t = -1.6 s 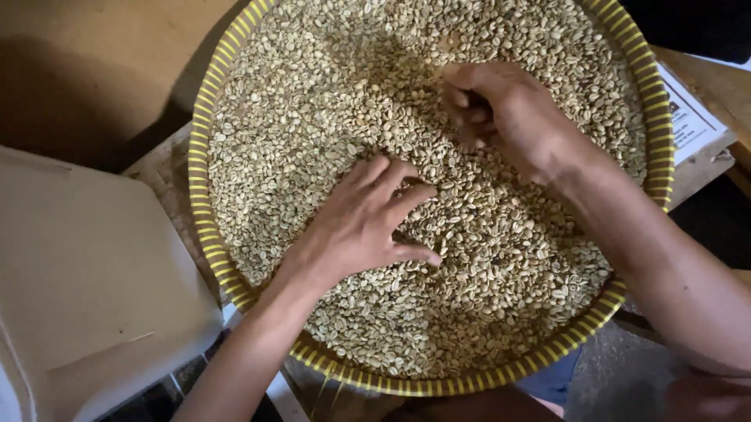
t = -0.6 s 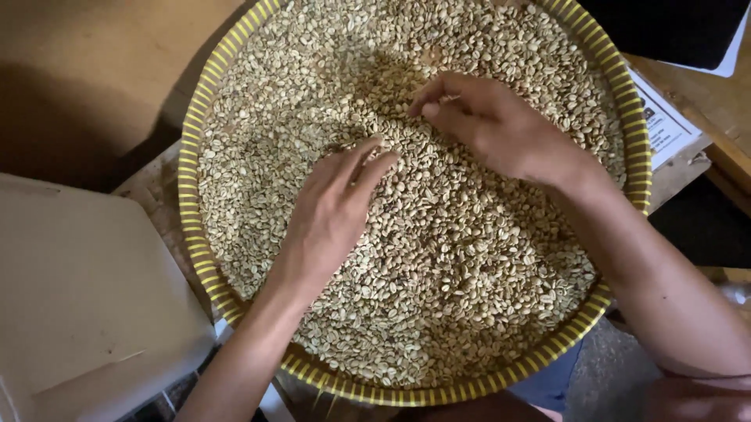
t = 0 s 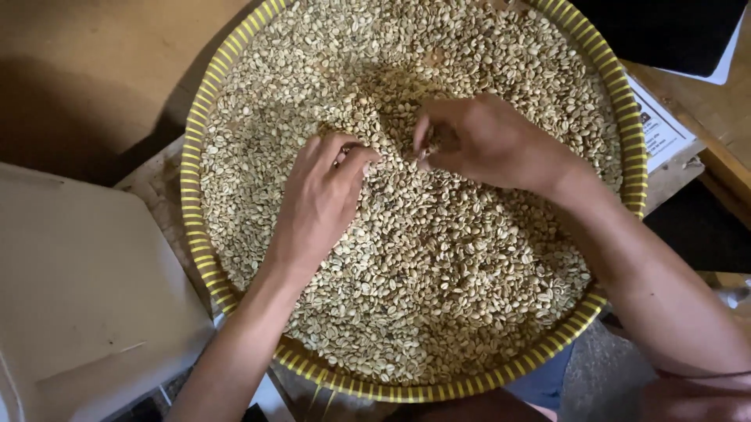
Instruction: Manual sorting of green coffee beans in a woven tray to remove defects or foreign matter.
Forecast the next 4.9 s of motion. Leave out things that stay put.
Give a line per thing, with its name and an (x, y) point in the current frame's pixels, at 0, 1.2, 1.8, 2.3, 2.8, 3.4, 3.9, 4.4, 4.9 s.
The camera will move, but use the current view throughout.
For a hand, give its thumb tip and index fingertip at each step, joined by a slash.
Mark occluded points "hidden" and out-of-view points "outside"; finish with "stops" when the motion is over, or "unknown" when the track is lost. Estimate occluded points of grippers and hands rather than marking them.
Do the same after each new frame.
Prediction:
handful of picked coffee beans: hidden hidden hidden (441, 184) (436, 163) hidden hidden hidden hidden
left hand: (357, 172)/(372, 161) (426, 263)/(428, 236) (425, 240)/(420, 229) (393, 194)/(391, 186) (381, 181)/(384, 169) (378, 186)/(400, 176) (365, 177)/(370, 159) (367, 175)/(369, 167) (390, 197)/(389, 183)
right hand: (433, 157)/(416, 138) (445, 152)/(430, 158) (447, 147)/(431, 162) (407, 157)/(409, 190) (411, 138)/(410, 171) (422, 155)/(414, 163) (436, 220)/(419, 214) (432, 246)/(419, 238) (434, 149)/(426, 174)

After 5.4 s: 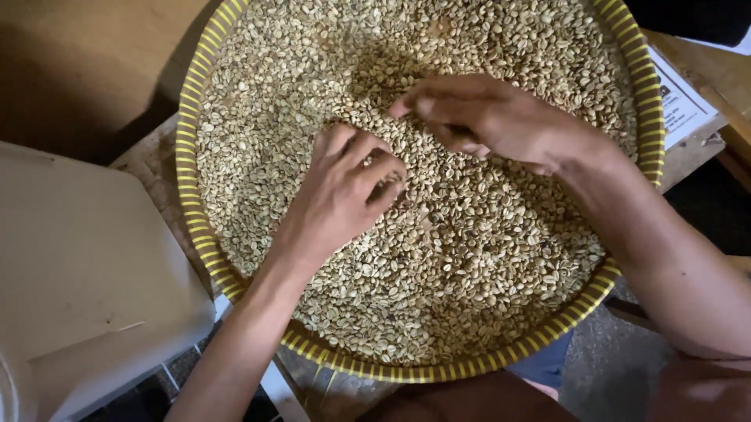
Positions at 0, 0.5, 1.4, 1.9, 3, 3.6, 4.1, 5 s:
left hand: (402, 185)/(397, 177) (377, 164)/(385, 156) (365, 153)/(375, 146) (350, 145)/(359, 135) (402, 187)/(394, 154) (380, 162)/(381, 143) (388, 169)/(384, 150) (340, 146)/(354, 136)
right hand: (431, 99)/(392, 112) (435, 178)/(413, 171) (429, 163)/(407, 147) (442, 124)/(428, 114) (443, 183)/(420, 152) (424, 150)/(417, 136) (428, 139)/(416, 132) (448, 151)/(401, 132)

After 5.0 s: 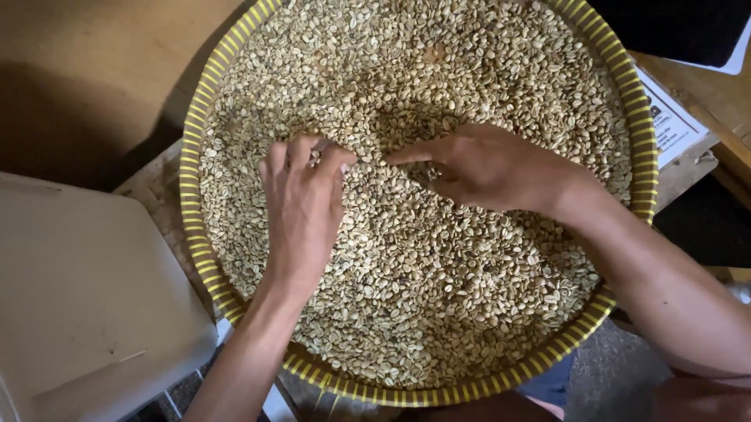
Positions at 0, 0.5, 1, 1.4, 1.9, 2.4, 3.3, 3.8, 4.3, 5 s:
left hand: (339, 172)/(352, 163) (356, 182)/(378, 166) (348, 191)/(387, 164) (365, 188)/(378, 169) (360, 180)/(373, 166) (356, 176)/(366, 167) (362, 184)/(374, 176) (353, 191)/(379, 178) (366, 193)/(387, 173) (358, 177)/(366, 164)
right hand: (444, 179)/(398, 160) (436, 169)/(399, 151) (438, 168)/(404, 155) (424, 178)/(401, 166) (417, 185)/(394, 168) (398, 189)/(379, 181) (426, 104)/(429, 131) (438, 150)/(415, 139) (448, 145)/(426, 147) (405, 222)/(383, 206)

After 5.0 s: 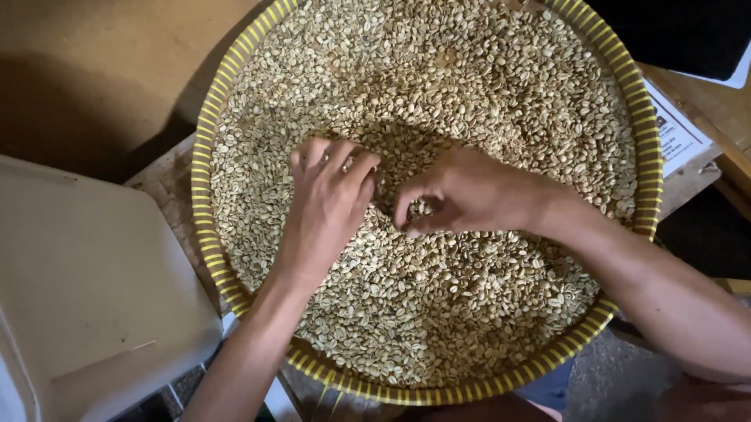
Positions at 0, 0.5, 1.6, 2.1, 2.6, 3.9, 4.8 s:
pile of green coffee beans: (422, 179) (423, 181) (424, 181) (424, 180) (423, 180) (426, 196) (429, 213)
left hand: (371, 177)/(380, 164) (370, 179)/(380, 163) (385, 183)/(395, 171) (399, 204)/(398, 182) (379, 186)/(391, 175) (369, 196)/(372, 176) (341, 259)/(344, 234)
right hand: (418, 223)/(396, 207) (417, 235)/(397, 224) (454, 160)/(428, 148) (431, 203)/(413, 166) (435, 190)/(406, 179) (425, 169)/(412, 160) (391, 227)/(370, 218)

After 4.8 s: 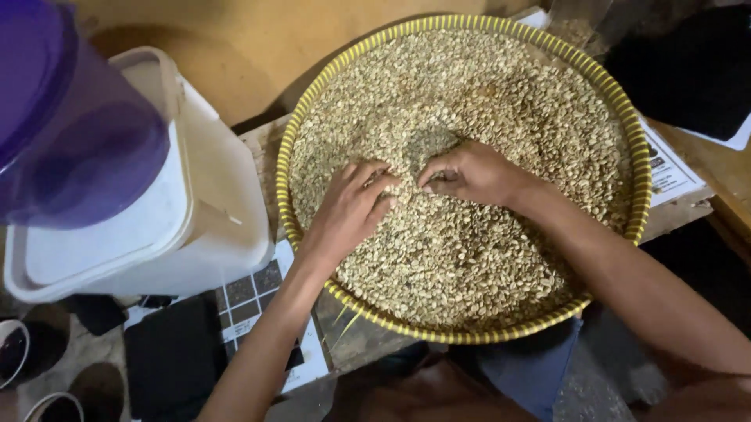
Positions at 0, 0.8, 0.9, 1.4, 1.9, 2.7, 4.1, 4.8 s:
pile of green coffee beans: (461, 179) (459, 176) (460, 179) (459, 173) (439, 175) (427, 175) (433, 173) (401, 177)
left hand: (391, 199)/(397, 183) (502, 224)/(481, 165) (484, 194)/(475, 153) (432, 137)/(441, 113) (365, 112)/(380, 102) (304, 160)/(315, 142) (440, 174)/(457, 145) (393, 260)/(364, 214)
right hand: (431, 186)/(418, 177) (492, 104)/(494, 96) (491, 107)/(493, 99) (476, 137)/(474, 127) (391, 197)/(377, 185) (344, 195)/(332, 193) (502, 178)/(491, 196) (292, 213)/(283, 202)

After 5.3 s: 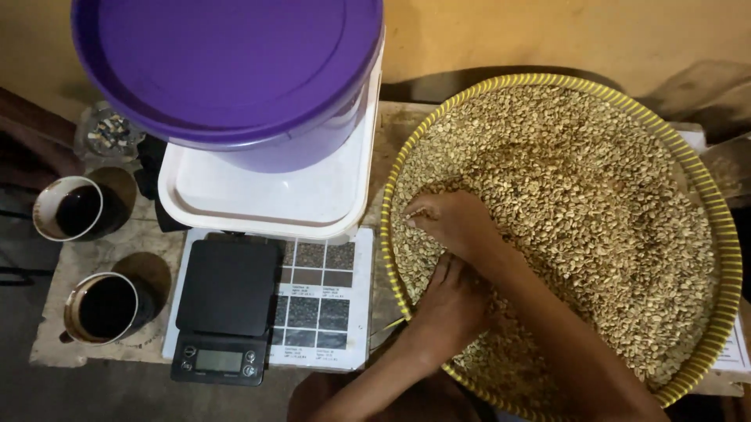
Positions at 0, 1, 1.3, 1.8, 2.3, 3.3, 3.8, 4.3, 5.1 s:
pile of green coffee beans: (554, 243) (547, 261) (555, 264) (564, 250) (571, 249) (601, 251) (564, 250) (573, 262) (576, 276)
left hand: (499, 319)/(492, 271) (495, 325)/(492, 293) (502, 327)/(503, 288) (561, 378)/(562, 279) (552, 236)/(613, 222) (585, 222)/(601, 264) (607, 246)/(599, 255) (572, 234)/(581, 219) (582, 262)/(566, 232)
right hand: (415, 225)/(408, 216) (420, 233)/(410, 228) (464, 200)/(456, 205) (696, 277)/(698, 318) (689, 320)/(701, 307) (691, 317)/(685, 293) (688, 311)/(679, 296) (690, 324)/(677, 323) (562, 334)/(560, 323)

